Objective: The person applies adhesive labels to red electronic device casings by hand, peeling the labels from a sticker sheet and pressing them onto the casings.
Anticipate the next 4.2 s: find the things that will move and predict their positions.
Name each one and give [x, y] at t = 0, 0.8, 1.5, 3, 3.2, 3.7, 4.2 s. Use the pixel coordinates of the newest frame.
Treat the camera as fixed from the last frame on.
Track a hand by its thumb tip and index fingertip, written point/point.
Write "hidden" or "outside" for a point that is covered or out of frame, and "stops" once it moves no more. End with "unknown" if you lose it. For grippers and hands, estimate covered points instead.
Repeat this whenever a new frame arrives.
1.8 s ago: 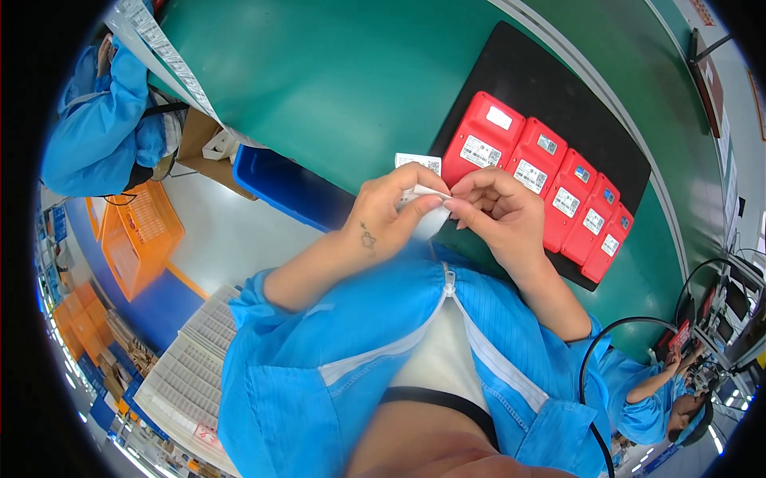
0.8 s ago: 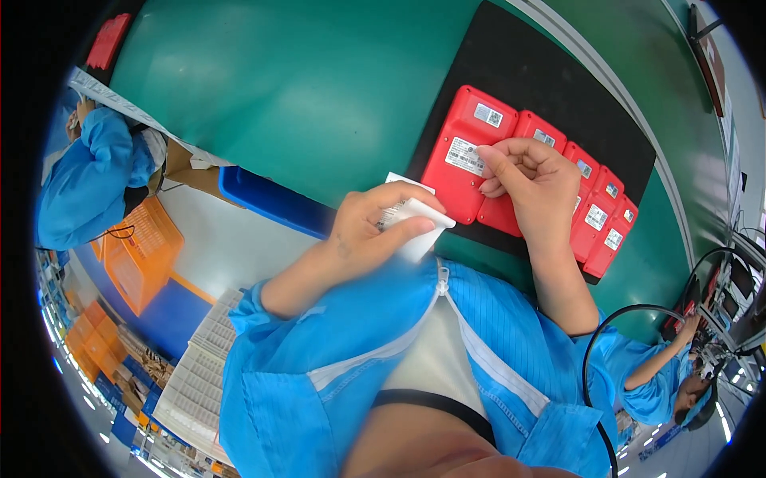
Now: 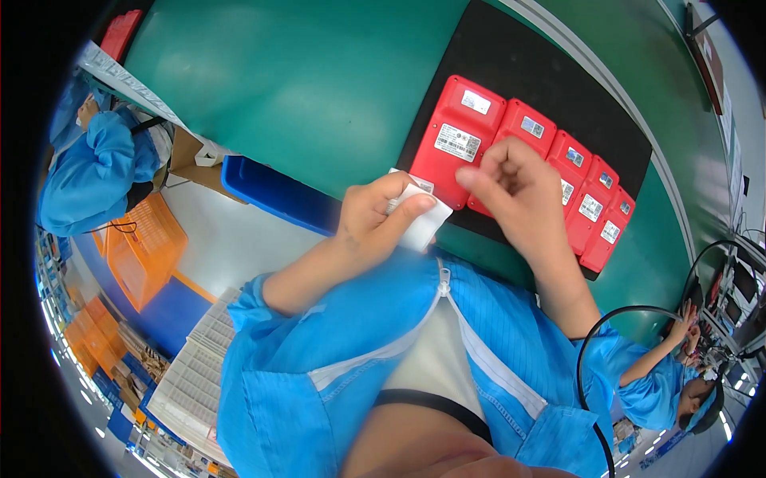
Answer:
white label sticker strip: [421, 213] [452, 225] [470, 226] [514, 242] [528, 249] [522, 251] [524, 254]
left hand: [427, 200]/[430, 201] [462, 233]/[463, 215] [476, 219]/[475, 212] [525, 237]/[516, 233] [542, 254]/[535, 241] [534, 258]/[536, 238] [536, 247]/[532, 244]
right hand: [463, 179]/[479, 178] [528, 156]/[529, 158] [500, 232]/[505, 210] [543, 247]/[546, 234] [573, 234]/[575, 228] [590, 200]/[588, 201] [581, 197]/[596, 205]

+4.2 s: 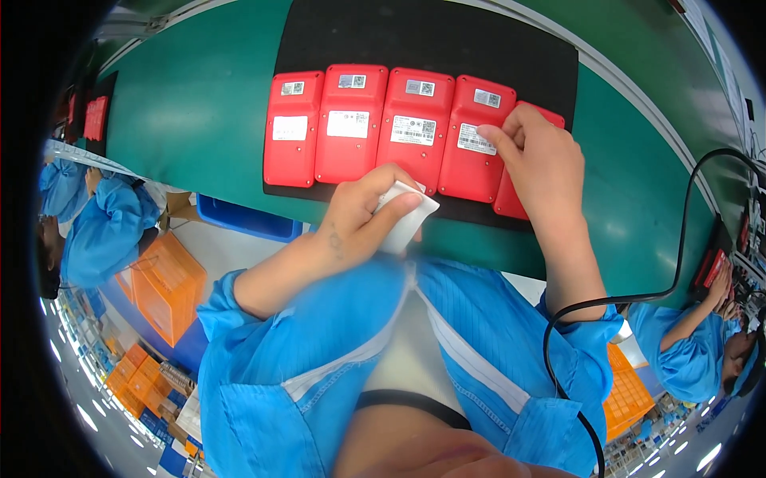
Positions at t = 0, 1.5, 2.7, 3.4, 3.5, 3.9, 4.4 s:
white label sticker strip: [406, 213] [401, 209] [334, 183] [318, 192] [314, 184] [261, 178] [289, 214]
black foam tray: hidden hidden outside outside outside [426, 140] [432, 180]
red device casing: hidden hidden hidden hidden hidden [291, 119] [298, 156]
red device casing: hidden hidden hidden hidden hidden [354, 124] [348, 186]
red device casing: hidden hidden hidden outside outside [425, 124] [415, 188]
red device casing: hidden hidden outside outside outside [495, 118] [482, 180]
red device casing: hidden hidden outside outside outside [550, 140] [533, 200]
left hand: [416, 202]/[418, 200] [417, 206]/[415, 197] [344, 175]/[353, 165] [325, 187]/[334, 171] [318, 176]/[322, 160] [246, 158]/[259, 144] [291, 197]/[301, 188]
right hand: [489, 134]/[515, 138] [534, 151]/[552, 160] [626, 72]/[624, 73] outside outside [566, 223]/[582, 174] [500, 236]/[551, 177]

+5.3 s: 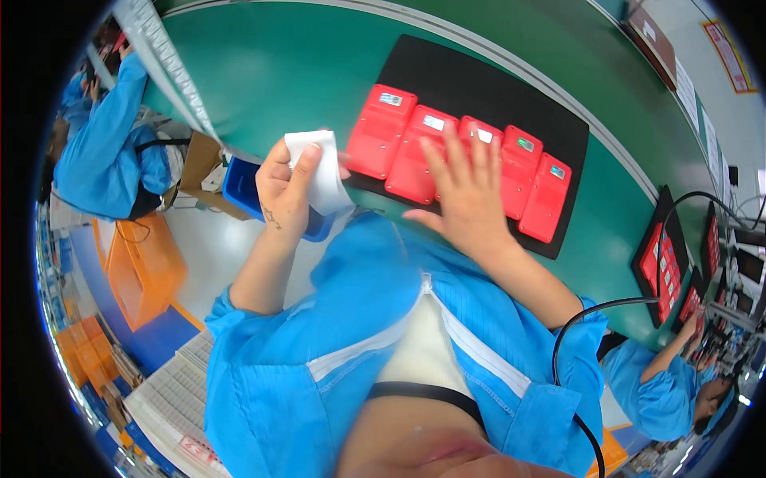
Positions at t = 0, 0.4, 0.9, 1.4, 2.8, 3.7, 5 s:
white label sticker strip: [318, 167] [278, 184] [157, 299] [215, 289] [332, 176] [345, 165] [336, 183]
black foam tray: [473, 143] [473, 143] [473, 143] [473, 143] [478, 153] [470, 136] [458, 156]
red device casing: [476, 149] [471, 169] stops
red device casing: [546, 197] [546, 197] hidden hidden [546, 195] [537, 186] [536, 213]
left hand: [313, 146]/[328, 135] [291, 190]/[297, 172] [140, 308]/[123, 256] [257, 298]/[255, 295] [327, 157]/[332, 154] [349, 136]/[353, 130] [342, 184]/[345, 179]
right hand: [412, 215]/[429, 143] [352, 206]/[339, 135] [145, 98]/[125, 82] [211, 301]/[165, 263] [541, 144]/[534, 144] [554, 128]/[541, 126] [528, 237]/[553, 213]

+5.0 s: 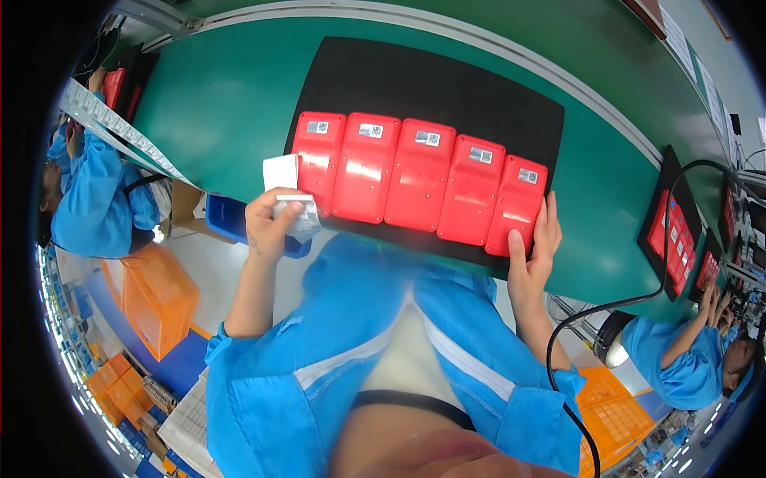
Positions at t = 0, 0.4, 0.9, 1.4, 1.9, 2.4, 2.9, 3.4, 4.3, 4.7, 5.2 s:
white label sticker strip: [294, 206] [299, 208] [322, 232] [407, 231] [412, 237] [405, 210] [407, 217] [413, 237] [367, 211] [379, 211] [341, 217]
white barcode label: hidden hidden hidden [420, 225] [547, 193] [521, 216] stops
white barcode label: hidden hidden hidden hidden hidden hidden hidden [452, 207] [482, 200] stops
white barcode label: hidden hidden hidden hidden hidden hidden hidden hidden hidden [385, 204] [433, 186]
left hand: [300, 206]/[303, 199] [299, 203]/[302, 195] [328, 239]/[335, 226] [417, 230]/[417, 231] [421, 247]/[420, 243] [415, 211]/[417, 201] [415, 213]/[416, 218] [422, 243]/[423, 230] [379, 215]/[382, 211] [393, 215]/[398, 212] [353, 227]/[359, 215]
right hand: [512, 233]/[540, 201] [532, 229]/[545, 205] [493, 258]/[551, 195] [438, 243]/[442, 230] [559, 205]/[560, 198] [534, 209]/[535, 209] [545, 214]/[560, 209] [470, 220]/[478, 210] [492, 195]/[499, 196] [408, 221]/[409, 206] [448, 180]/[453, 181]

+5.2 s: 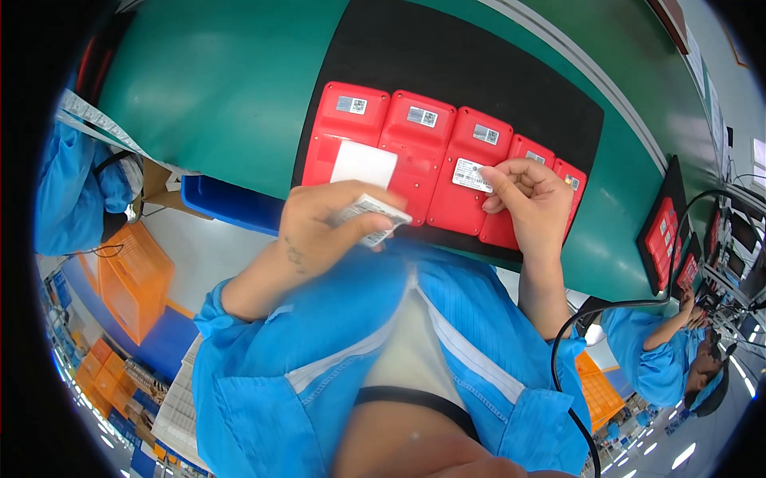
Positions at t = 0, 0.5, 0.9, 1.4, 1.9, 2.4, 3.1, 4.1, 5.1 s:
white label sticker strip: [371, 209] [355, 205] [371, 207] [346, 210] [331, 206] [336, 210] [313, 208] [312, 213] [300, 220]
white barcode label: hidden hidden [383, 200] [425, 161] [423, 164] [405, 159] stops
white barcode label: hidden hidden hidden hidden hidden [345, 212] [362, 152] [367, 149] [337, 152]
left hand: [387, 222]/[392, 207] [365, 210]/[370, 200] [378, 211]/[379, 208] [353, 220]/[356, 201] [336, 214]/[346, 201] [343, 215]/[349, 211] [317, 220]/[325, 210] [310, 228]/[326, 218] [300, 219]/[304, 206]
right hand: [489, 170]/[491, 171] [481, 168]/[488, 172] [402, 214]/[411, 203] [443, 155]/[446, 156] [438, 157]/[442, 155] [361, 214]/[369, 194] [375, 140]/[383, 139] [386, 141]/[413, 138] [318, 225]/[325, 237]

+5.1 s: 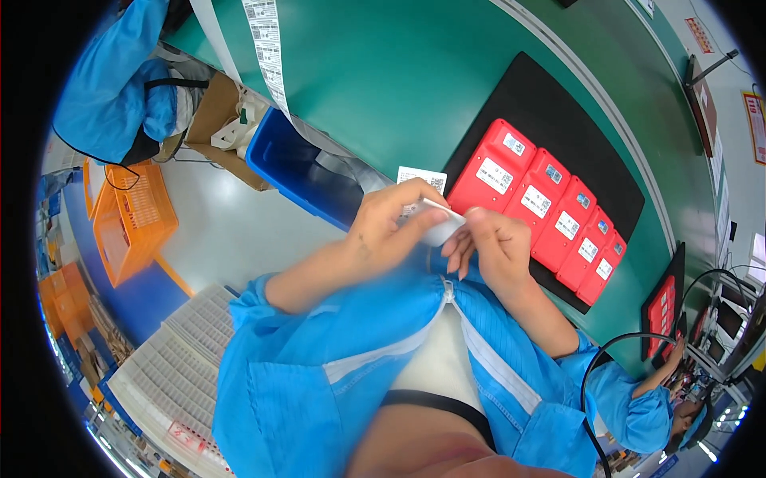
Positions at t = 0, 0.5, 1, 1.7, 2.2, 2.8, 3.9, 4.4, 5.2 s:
white label sticker strip: [436, 220] [444, 223] [430, 220] [443, 228] [472, 247] [472, 241] [517, 264] [516, 259] [534, 272]
left hand: [442, 219]/[446, 208] [464, 227]/[459, 220] [439, 222]/[441, 211] [449, 220]/[450, 223] [479, 254]/[482, 238] [478, 246]/[482, 236] [527, 271]/[523, 259] [525, 268]/[528, 252] [542, 271]/[537, 268]
right hand: [454, 229]/[449, 242] [482, 214]/[486, 208] [506, 176]/[506, 178] [508, 184]/[518, 186] [547, 214]/[547, 210] [540, 199]/[540, 199] [583, 226]/[582, 225] [568, 223]/[568, 223] [557, 278]/[562, 268]

